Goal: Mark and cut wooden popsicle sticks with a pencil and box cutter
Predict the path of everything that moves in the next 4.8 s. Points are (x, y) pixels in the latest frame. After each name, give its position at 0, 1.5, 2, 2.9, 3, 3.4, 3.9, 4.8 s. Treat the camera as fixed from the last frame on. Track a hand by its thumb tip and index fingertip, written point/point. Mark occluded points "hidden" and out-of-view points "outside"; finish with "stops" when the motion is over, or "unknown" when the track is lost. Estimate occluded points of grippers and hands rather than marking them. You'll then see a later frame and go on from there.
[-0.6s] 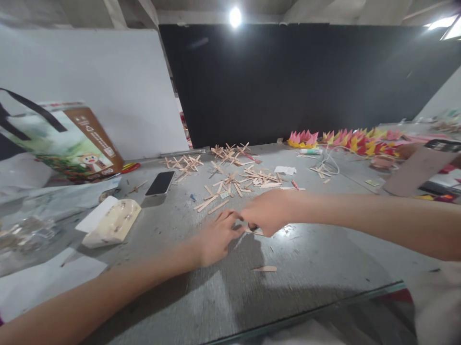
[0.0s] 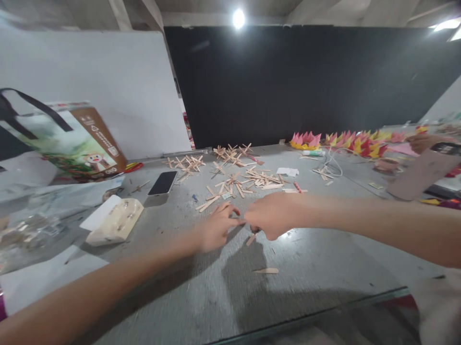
yellow and black box cutter: (254, 228) hidden (274, 192) (264, 208) (263, 207) (264, 207) (264, 208) (263, 210)
wooden popsicle stick: (249, 239) (253, 239) (251, 225) (244, 193) (244, 193) (243, 194) stops
left hand: (226, 235)/(250, 232) (256, 240)/(251, 235) (240, 226)/(243, 230) (251, 200)/(246, 196) (251, 200)/(245, 197) (251, 201)/(244, 198) (252, 201)/(245, 198) (251, 205)/(247, 196)

